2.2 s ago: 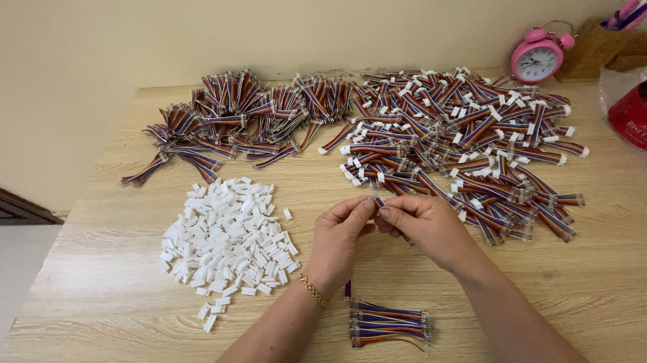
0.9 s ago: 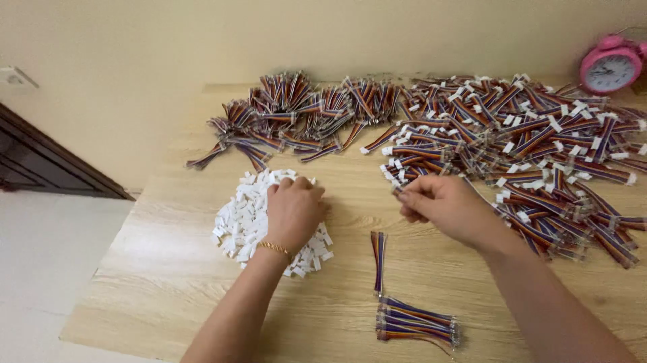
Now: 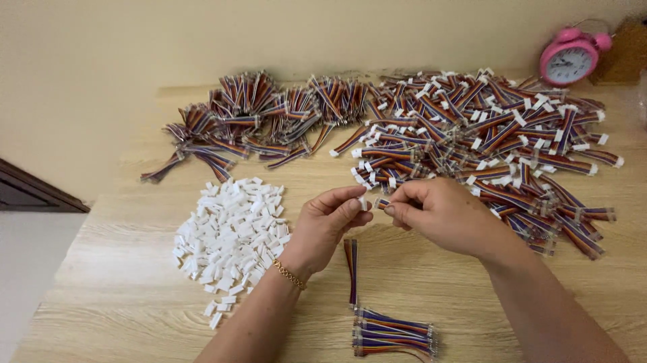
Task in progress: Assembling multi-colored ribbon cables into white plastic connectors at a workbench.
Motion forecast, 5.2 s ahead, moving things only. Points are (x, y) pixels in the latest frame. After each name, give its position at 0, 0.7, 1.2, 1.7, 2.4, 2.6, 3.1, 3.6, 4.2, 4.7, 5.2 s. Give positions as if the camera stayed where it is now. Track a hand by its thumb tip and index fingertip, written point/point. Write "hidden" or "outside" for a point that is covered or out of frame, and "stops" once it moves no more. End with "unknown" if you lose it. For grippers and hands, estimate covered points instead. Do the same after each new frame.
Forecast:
left hand: (357, 204)/(361, 190) (357, 204)/(365, 193) (360, 204)/(367, 193) (364, 208)/(368, 196) (365, 207)/(368, 196) (365, 209)/(368, 196) (366, 212)/(372, 204) stops

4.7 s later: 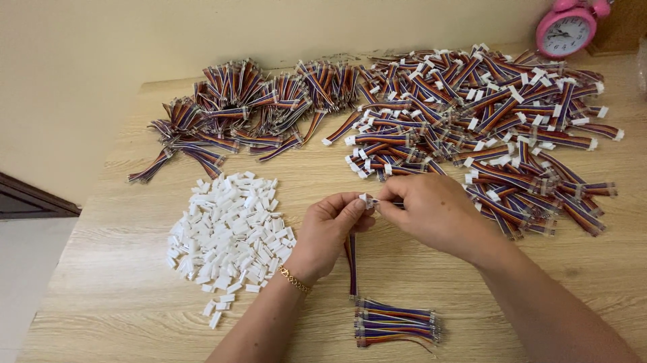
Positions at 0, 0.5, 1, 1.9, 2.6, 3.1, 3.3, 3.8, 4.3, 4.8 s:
multi-colored ribbon cable: (390, 204) (389, 203) (389, 204) (390, 206) (392, 208) (391, 210) (389, 209) (390, 208) (431, 185) (476, 161)
white plastic connector: (364, 200) (363, 199) (364, 199) (367, 202) (371, 206) (370, 206) (367, 207) (371, 204) (419, 172) (471, 137)
left hand: (360, 201)/(367, 198) (359, 202)/(365, 198) (362, 203)/(368, 197) (367, 206)/(373, 198) (371, 210)/(375, 203) (368, 213)/(374, 207) (365, 210)/(371, 204) (369, 211)/(375, 203) (339, 191)/(342, 174) (340, 196)/(344, 180)
right hand: (384, 209)/(387, 216) (383, 207)/(389, 216) (389, 201)/(389, 222) (389, 206)/(393, 215) (391, 209)/(400, 221) (386, 208)/(392, 220) (386, 208)/(390, 221) (384, 207)/(395, 217) (438, 171)/(436, 149) (366, 259)/(367, 228)

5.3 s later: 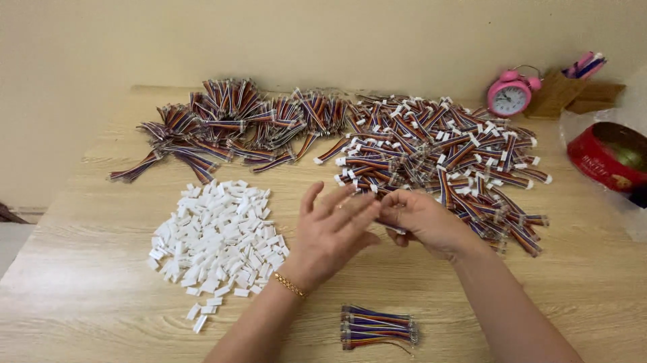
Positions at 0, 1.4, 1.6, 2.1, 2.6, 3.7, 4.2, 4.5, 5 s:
multi-colored ribbon cable: (389, 226) (376, 213) (378, 209) (373, 215) (368, 219) (392, 214) (396, 205) (398, 204) (382, 212)
left hand: (386, 235)/(382, 202) (375, 220)/(376, 223) (373, 218)/(375, 222) (363, 225)/(366, 229) (357, 229)/(359, 230) (304, 246)/(301, 237) (332, 206)/(330, 197) (353, 205)/(358, 195) (361, 210)/(359, 198)
right hand: (376, 208)/(381, 211) (386, 207)/(379, 205) (391, 200)/(381, 204) (394, 193)/(383, 182) (382, 218)/(383, 222) (375, 214)/(371, 221) (381, 204)/(380, 218) (383, 206)/(381, 218) (367, 200)/(364, 209)

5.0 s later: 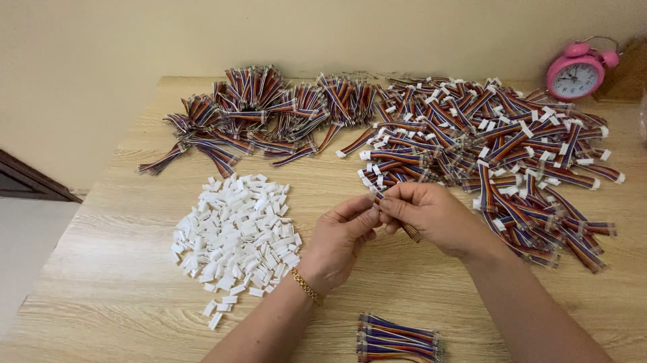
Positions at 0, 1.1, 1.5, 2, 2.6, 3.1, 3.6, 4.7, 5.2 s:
multi-colored ribbon cable: (398, 217) (413, 218) stops
left hand: (378, 211)/(377, 197) (373, 213)/(378, 197) (375, 215)/(381, 199) (376, 216)/(381, 201) (378, 216)/(381, 201) (376, 213)/(378, 199) (376, 214)/(379, 198) (376, 215)/(379, 202) (376, 213)/(382, 211)
right hand: (384, 201)/(381, 211) (406, 220)/(408, 233) (405, 218)/(410, 235) (409, 221)/(415, 231) (408, 217)/(414, 231) (405, 216)/(404, 229) (405, 221)/(407, 229) (404, 220)/(397, 225) (407, 219)/(406, 222)

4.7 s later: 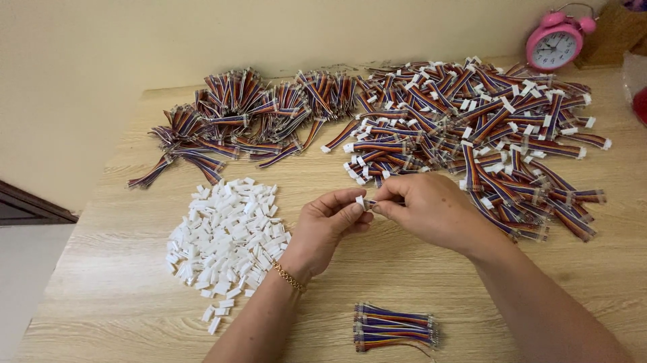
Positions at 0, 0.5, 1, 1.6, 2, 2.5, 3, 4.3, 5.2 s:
white plastic connector: (360, 202) (362, 200) (362, 201) (363, 203) (362, 202) (364, 203) (362, 203) (368, 204) (372, 208)
left hand: (359, 206)/(362, 193) (359, 204)/(365, 201) (358, 204)/(365, 201) (357, 203)/(366, 201) (359, 204)/(366, 201) (360, 206)/(367, 202) (358, 207)/(366, 199) (368, 211)/(374, 203) (368, 214)/(375, 207)
right hand: (385, 208)/(379, 213) (388, 207)/(388, 210) (388, 205)/(385, 216) (385, 207)/(388, 216) (384, 209)/(390, 218) (384, 209)/(391, 217) (386, 207)/(385, 218) (385, 203)/(396, 218) (389, 209)/(397, 223)

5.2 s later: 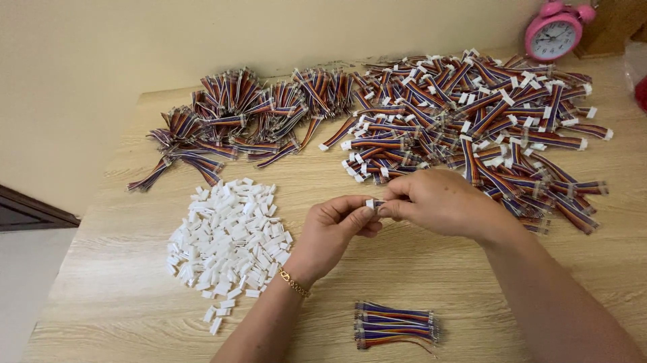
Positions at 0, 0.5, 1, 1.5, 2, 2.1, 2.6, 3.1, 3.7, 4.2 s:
multi-colored ribbon cable: (392, 204) (395, 213) (394, 226) (396, 234) (398, 237) (395, 231) (401, 232) (399, 233) (392, 227) (397, 230)
white plastic connector: (370, 204) (370, 211) (367, 222) (368, 230) (372, 233) (366, 227) (369, 236) (368, 231) (351, 222) (359, 227)
left hand: (367, 209)/(374, 203) (366, 217)/(374, 210) (366, 229)/(372, 221) (365, 237)/(372, 226) (370, 241)/(375, 226) (362, 235)/(369, 222) (368, 243)/(373, 230) (364, 236)/(372, 222) (347, 224)/(353, 215) (357, 229)/(362, 221)
right hand: (387, 204)/(396, 218) (389, 219)/(396, 229) (392, 227)/(406, 235) (382, 234)/(395, 243) (395, 234)/(400, 248) (389, 237)/(400, 242) (399, 241)/(404, 247) (388, 241)/(397, 248) (420, 238)/(412, 236) (412, 232)/(408, 240)

